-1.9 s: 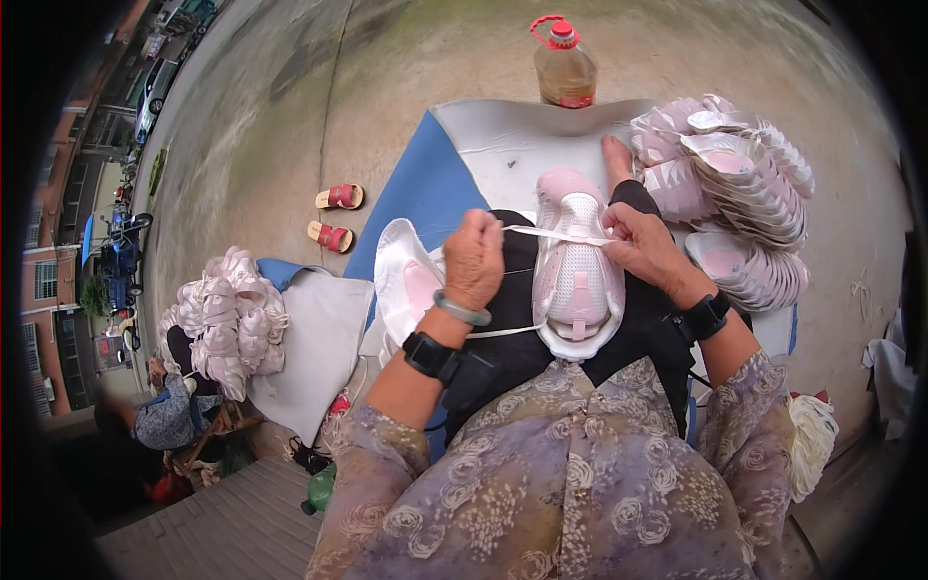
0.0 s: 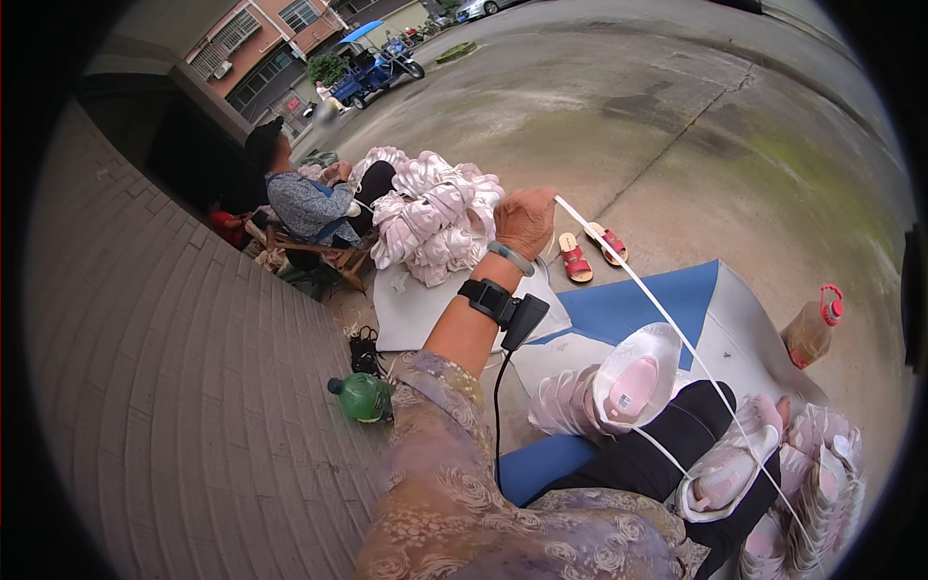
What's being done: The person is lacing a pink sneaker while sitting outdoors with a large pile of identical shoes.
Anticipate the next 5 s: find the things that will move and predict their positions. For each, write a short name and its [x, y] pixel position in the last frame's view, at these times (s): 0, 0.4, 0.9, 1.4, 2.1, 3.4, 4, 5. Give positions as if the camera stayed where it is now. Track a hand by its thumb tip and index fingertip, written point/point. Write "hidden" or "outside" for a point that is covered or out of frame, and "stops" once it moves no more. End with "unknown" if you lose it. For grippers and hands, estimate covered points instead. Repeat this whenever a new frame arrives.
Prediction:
white shoelace: [693, 355] [708, 395] [734, 438] [748, 461] [747, 454] [735, 438] stops
left hand: [555, 202]/[555, 196] [634, 334]/[627, 343] [727, 439]/[717, 451] [742, 464]/[740, 468] [742, 458]/[737, 465] [737, 435]/[729, 433] [728, 441]/[726, 442] [740, 426]/[744, 417]

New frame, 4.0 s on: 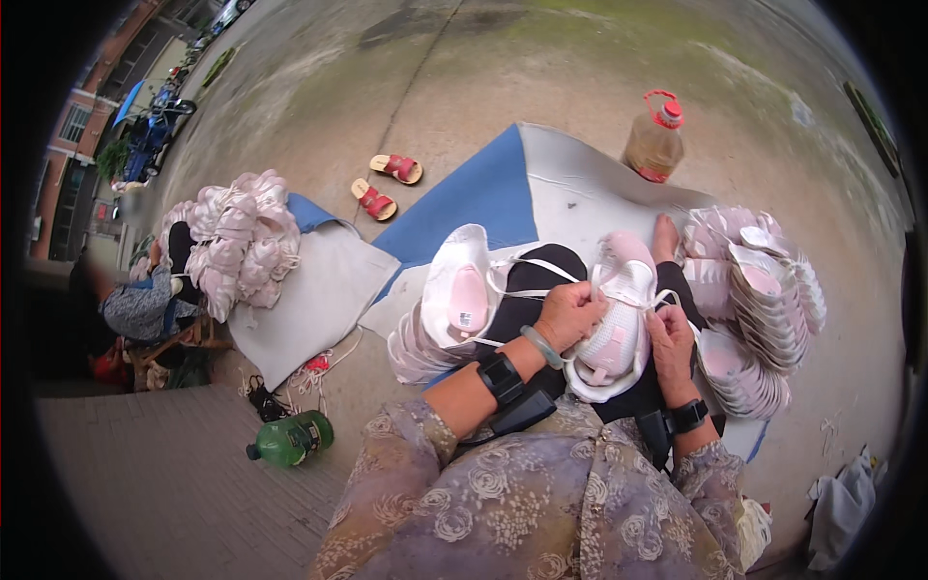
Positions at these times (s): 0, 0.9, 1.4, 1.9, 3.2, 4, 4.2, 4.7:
white shoelace: [621, 297] [621, 291] [623, 295] [634, 293] [627, 295] [617, 293] [631, 310] [659, 332]
left hand: [608, 304]/[607, 306] [614, 283]/[614, 270] [619, 284]/[619, 270] [621, 306]/[615, 280] [606, 316]/[606, 305] [600, 308]/[612, 289] [603, 306]/[613, 274] [615, 313]/[624, 282]
right hand: [650, 313]/[655, 323] [631, 336]/[633, 312] [633, 334]/[636, 306] [634, 332]/[635, 304] [617, 314]/[629, 305] [618, 308]/[622, 308] [627, 327]/[630, 330] [705, 450]/[710, 458]

